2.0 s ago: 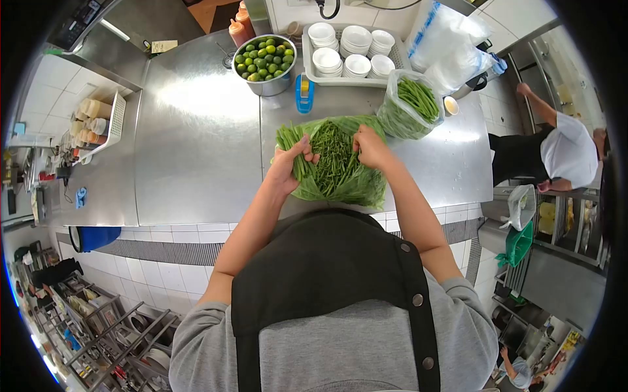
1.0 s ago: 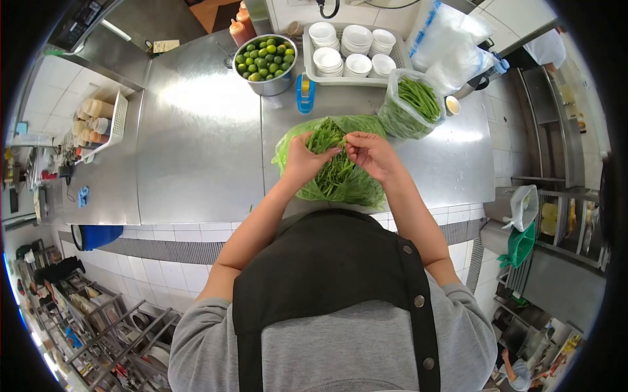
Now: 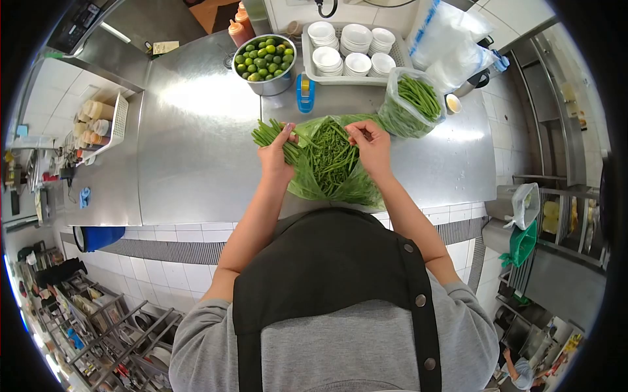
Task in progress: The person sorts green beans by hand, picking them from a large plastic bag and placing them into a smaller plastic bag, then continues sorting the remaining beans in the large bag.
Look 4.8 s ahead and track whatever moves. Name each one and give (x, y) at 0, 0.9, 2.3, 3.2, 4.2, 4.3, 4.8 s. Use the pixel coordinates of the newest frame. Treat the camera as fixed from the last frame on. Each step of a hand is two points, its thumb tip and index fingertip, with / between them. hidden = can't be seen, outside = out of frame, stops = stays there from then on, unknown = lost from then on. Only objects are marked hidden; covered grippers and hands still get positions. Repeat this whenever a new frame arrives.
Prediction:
thick bunch of green beans: (276, 139) (304, 141) (279, 135) (312, 147) (284, 133) (290, 138) (292, 147)
left hand: (289, 126)/(284, 124) (327, 149)/(324, 141) (297, 126)/(288, 125) (334, 156)/(330, 146) (303, 128)/(296, 124) (308, 134)/(303, 130) (300, 137)/(301, 132)
right hand: (350, 128)/(348, 128) (335, 135)/(335, 138) (325, 166)/(321, 162) (336, 142)/(337, 142) (322, 159)/(323, 158) (321, 172)/(320, 169) (334, 139)/(344, 142)

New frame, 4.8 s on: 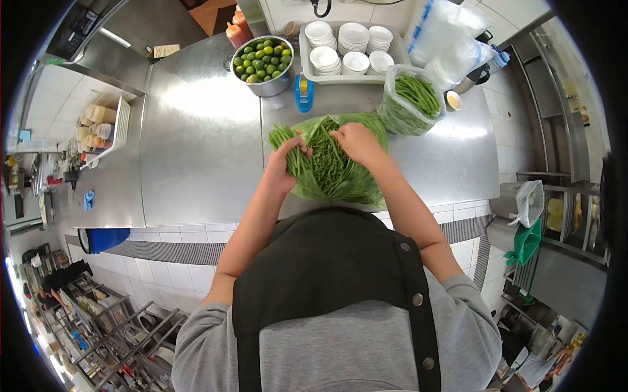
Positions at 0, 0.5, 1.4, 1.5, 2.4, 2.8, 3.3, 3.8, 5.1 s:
thick bunch of green beans: (290, 147) (304, 166) (288, 138) (279, 133) (321, 174) (336, 182) (389, 139) (435, 76) hidden
left hand: (298, 138)/(299, 133) (322, 165)/(318, 161) (309, 134)/(302, 130) (298, 127)/(292, 124) (337, 184)/(335, 169) (344, 206)/(342, 173) (377, 170)/(377, 159) (391, 107)/(397, 99) (405, 84)/(397, 99)
right hand: (333, 138)/(343, 141) (330, 130)/(329, 126) (331, 146)/(340, 149) (322, 151)/(329, 153) (321, 178)/(312, 166) (326, 186)/(316, 175) (379, 129)/(383, 124) (420, 79)/(425, 70) (410, 94)/(404, 81)

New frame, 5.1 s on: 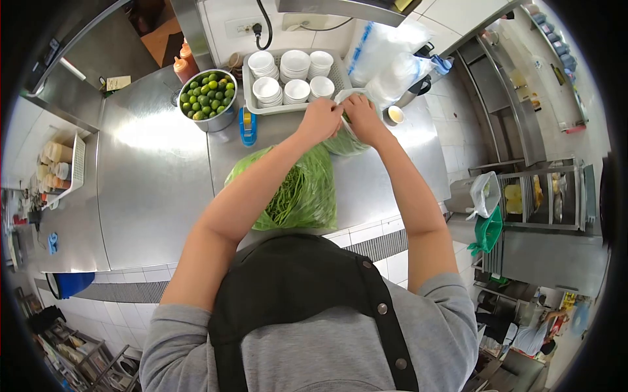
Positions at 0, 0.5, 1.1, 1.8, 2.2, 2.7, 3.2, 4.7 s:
large green plastic bag of beans: (286, 191) (286, 191) (286, 191) (286, 191) (286, 191) (286, 191) (273, 189) (211, 204)
left hand: (344, 110)/(337, 126) (330, 110)/(325, 119) (334, 90)/(333, 94) (344, 106)/(333, 100) (337, 92)/(331, 88) (293, 99)/(282, 94) (244, 193)/(236, 180) (217, 204)/(216, 201)
right hand: (350, 117)/(343, 105) (390, 105)/(390, 108) (383, 117)/(386, 119) (375, 122)/(380, 115) (420, 100)/(424, 96) (394, 110)/(398, 100) (305, 206)/(319, 174) (240, 208)/(241, 198)

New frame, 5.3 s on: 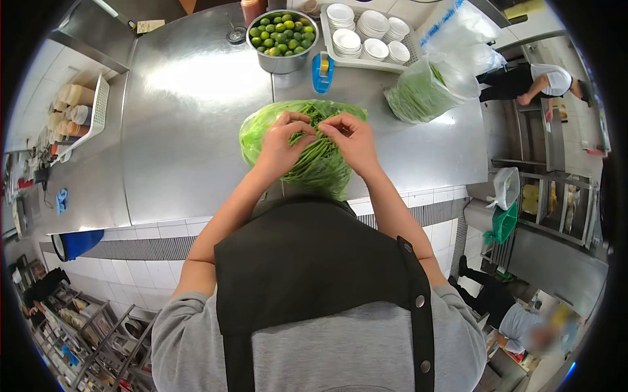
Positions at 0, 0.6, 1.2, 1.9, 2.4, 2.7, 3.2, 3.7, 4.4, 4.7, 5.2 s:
small handful of green beans: (304, 132) (280, 109) (287, 132) (295, 130) (272, 119) (271, 109) (278, 123) (284, 130) (298, 129) (284, 123) (271, 112)
left hand: (312, 138)/(311, 131) (271, 98)/(277, 98) (297, 135)/(289, 133) (309, 130)/(309, 123) (290, 111)/(293, 109) (275, 97)/(280, 93) (289, 115)/(291, 111) (297, 133)/(290, 131) (311, 131)/(307, 126) (299, 121)/(295, 118) (287, 104)/(286, 107)
right hand: (324, 128)/(324, 127) (306, 141)/(305, 143) (323, 152)/(321, 144) (319, 131)/(320, 122) (317, 134)/(315, 128) (295, 147)/(302, 139) (313, 188)/(316, 187) (316, 143)/(316, 135) (322, 124)/(324, 127) (326, 134)/(322, 131) (298, 135)/(300, 135)

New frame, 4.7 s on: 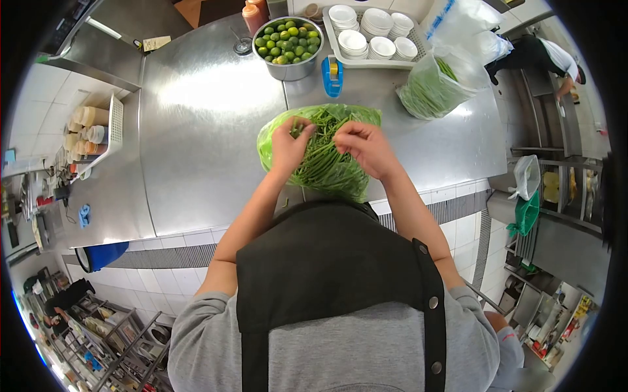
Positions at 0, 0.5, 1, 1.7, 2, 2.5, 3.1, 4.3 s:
small handful of green beans: (298, 130) (284, 122) (275, 143) (289, 151) (306, 148) (278, 117) (276, 130) (303, 135)
left hand: (313, 127)/(309, 125) (299, 113)/(299, 115) (283, 140)/(279, 140) (305, 162)/(297, 160) (325, 156)/(315, 160) (288, 102)/(293, 112) (270, 113)/(278, 115) (328, 138)/(326, 137)
right hand: (340, 140)/(336, 137) (313, 142)/(315, 142) (316, 152)/(308, 142) (318, 139)/(318, 136) (329, 130)/(330, 134) (315, 147)/(320, 149) (338, 129)/(334, 125) (337, 130)/(338, 132)

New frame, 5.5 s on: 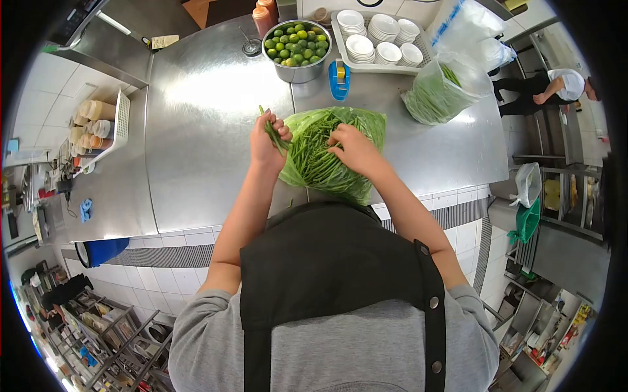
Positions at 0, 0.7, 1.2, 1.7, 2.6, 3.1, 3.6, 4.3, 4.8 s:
small handful of green beans: (273, 132) (301, 127) (316, 141) (277, 121) (305, 145) (310, 145) (292, 131) (281, 123) (292, 143)
left hand: (269, 108)/(269, 122) (326, 126)/(324, 123) (330, 140)/(329, 133) (295, 113)/(295, 114) (323, 152)/(314, 151) (320, 153)/(315, 151) (308, 134)/(302, 133) (302, 113)/(301, 113) (292, 131)/(296, 132)
right hand: (330, 147)/(335, 145) (332, 129)/(332, 126) (339, 128)/(341, 133) (327, 140)/(325, 140) (348, 132)/(346, 126) (337, 130)/(339, 133) (358, 116)/(352, 115) (323, 136)/(325, 142) (343, 153)/(342, 150)

